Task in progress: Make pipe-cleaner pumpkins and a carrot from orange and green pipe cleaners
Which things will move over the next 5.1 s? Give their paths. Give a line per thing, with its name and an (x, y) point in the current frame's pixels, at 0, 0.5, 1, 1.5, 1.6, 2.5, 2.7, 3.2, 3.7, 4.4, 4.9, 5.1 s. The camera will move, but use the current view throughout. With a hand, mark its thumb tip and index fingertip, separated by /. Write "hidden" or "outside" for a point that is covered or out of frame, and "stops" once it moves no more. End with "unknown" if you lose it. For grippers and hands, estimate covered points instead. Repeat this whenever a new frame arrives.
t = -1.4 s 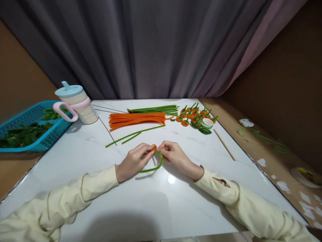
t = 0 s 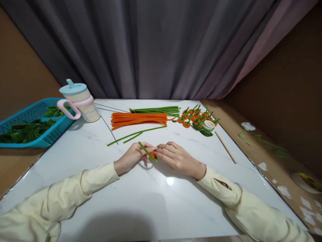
right hand: (164, 158)/(154, 156) (162, 156)/(157, 157) (159, 158)/(157, 158) (161, 158)/(156, 160) (160, 157)/(156, 157) (158, 156)/(157, 160) (158, 157)/(157, 160) (160, 150)/(161, 142) (160, 154)/(159, 151) (159, 153)/(154, 151) stops

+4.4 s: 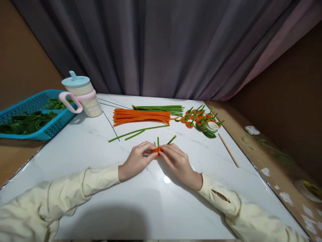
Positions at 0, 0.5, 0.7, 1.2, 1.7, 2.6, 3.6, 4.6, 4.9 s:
orange pipe-cleaner pumpkin with green stem: (157, 151) (158, 151) (158, 151) (158, 150) (160, 149) (159, 152) (160, 155) (154, 143) (153, 144)
left hand: (159, 153)/(158, 152) (158, 153)/(158, 154) (159, 152)/(159, 152) (158, 149)/(156, 149) (159, 148)/(158, 149) (160, 149)/(160, 150) (162, 151)/(163, 156) (154, 136)/(157, 144) (154, 137)/(155, 145)
right hand: (162, 153)/(157, 150) (163, 155)/(155, 149) (163, 153)/(157, 149) (163, 151)/(157, 147) (165, 149)/(158, 147) (165, 150)/(157, 147) (163, 153)/(162, 153) (155, 142)/(163, 131) (156, 142)/(162, 135)

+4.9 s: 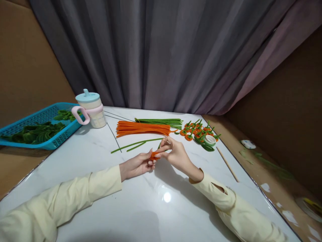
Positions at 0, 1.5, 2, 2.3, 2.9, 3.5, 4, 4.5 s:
orange pipe-cleaner pumpkin with green stem: (153, 156) (154, 154) (156, 165) (158, 173) (158, 176) (158, 178) (158, 171) (158, 169)
left hand: (154, 148)/(156, 157) (153, 146)/(157, 156) (161, 172)/(161, 166) (160, 182)/(160, 175) (159, 183)/(160, 178) (161, 186)/(159, 181) (161, 179)/(157, 177) (164, 174)/(164, 173)
right hand: (156, 154)/(162, 147) (164, 141)/(164, 139) (175, 164)/(167, 153) (165, 170)/(158, 169) (166, 170)/(156, 179) (162, 173)/(160, 181) (168, 174)/(166, 175) (170, 158)/(163, 149)

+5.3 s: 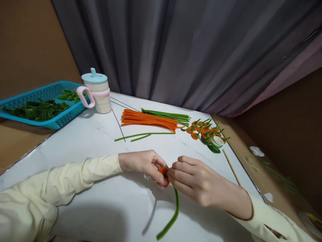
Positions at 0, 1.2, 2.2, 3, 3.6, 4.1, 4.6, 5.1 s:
left hand: (167, 186)/(170, 181) (164, 182)/(176, 174) (174, 174)/(176, 179) (170, 177)/(174, 181) (171, 173)/(175, 176) (168, 174)/(172, 179) (169, 176)/(171, 181) (168, 176)/(172, 182)
right hand: (172, 181)/(176, 185) (176, 178)/(178, 188) (181, 169)/(176, 171) (172, 172)/(172, 178) (175, 167)/(177, 172) (178, 173)/(175, 172) (174, 171)/(170, 179) (170, 173)/(169, 178)

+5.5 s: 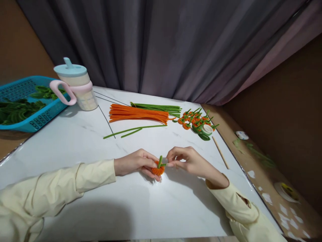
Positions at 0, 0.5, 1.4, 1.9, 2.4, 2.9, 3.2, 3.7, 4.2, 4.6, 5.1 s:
orange pipe-cleaner pumpkin with green stem: (158, 168) (158, 163) (157, 156) (156, 157) (154, 153) (152, 155) (152, 155) (152, 154) (152, 155) (152, 155) (152, 152)
wooden stick: (220, 153) (220, 153) (186, 149) (185, 148) (187, 149) (186, 152) (185, 151) (185, 149) (184, 151) (186, 153) (189, 156)
left hand: (161, 167)/(164, 171) (160, 162)/(163, 165) (160, 154)/(162, 152) (159, 159)/(160, 159) (156, 154)/(158, 157) (154, 152)/(156, 159) (154, 153)/(158, 159) (154, 153)/(158, 156) (151, 157)/(158, 157) (151, 156)/(158, 159) (154, 150)/(158, 153)

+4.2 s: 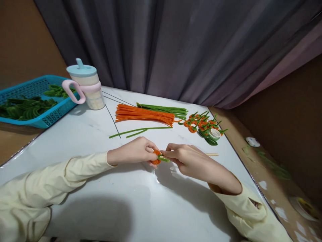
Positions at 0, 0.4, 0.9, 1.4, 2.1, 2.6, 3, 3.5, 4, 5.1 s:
orange pipe-cleaner pumpkin with green stem: (156, 157) (157, 158) (157, 154) (158, 151) (158, 150) (158, 150) (158, 153) (159, 155) (162, 157) (164, 159)
wooden stick: (190, 155) (192, 158) (195, 161) (193, 166) hidden hidden (186, 185) (193, 181) (200, 183) (205, 186)
left hand: (156, 160)/(163, 160) (156, 159)/(163, 162) (159, 153)/(164, 156) (156, 153)/(162, 155) (158, 152)/(163, 152) (157, 153)/(161, 152) (158, 156)/(161, 154) (159, 160)/(167, 157) (164, 171)/(167, 155) (168, 177)/(177, 153)
right hand: (179, 159)/(164, 163) (181, 163)/(166, 162) (174, 163)/(168, 163) (182, 163)/(163, 151) (168, 162)/(161, 158) (167, 161)/(163, 162) (163, 158)/(163, 166) (164, 157)/(162, 168) (167, 159)/(168, 171) (173, 163)/(175, 179)

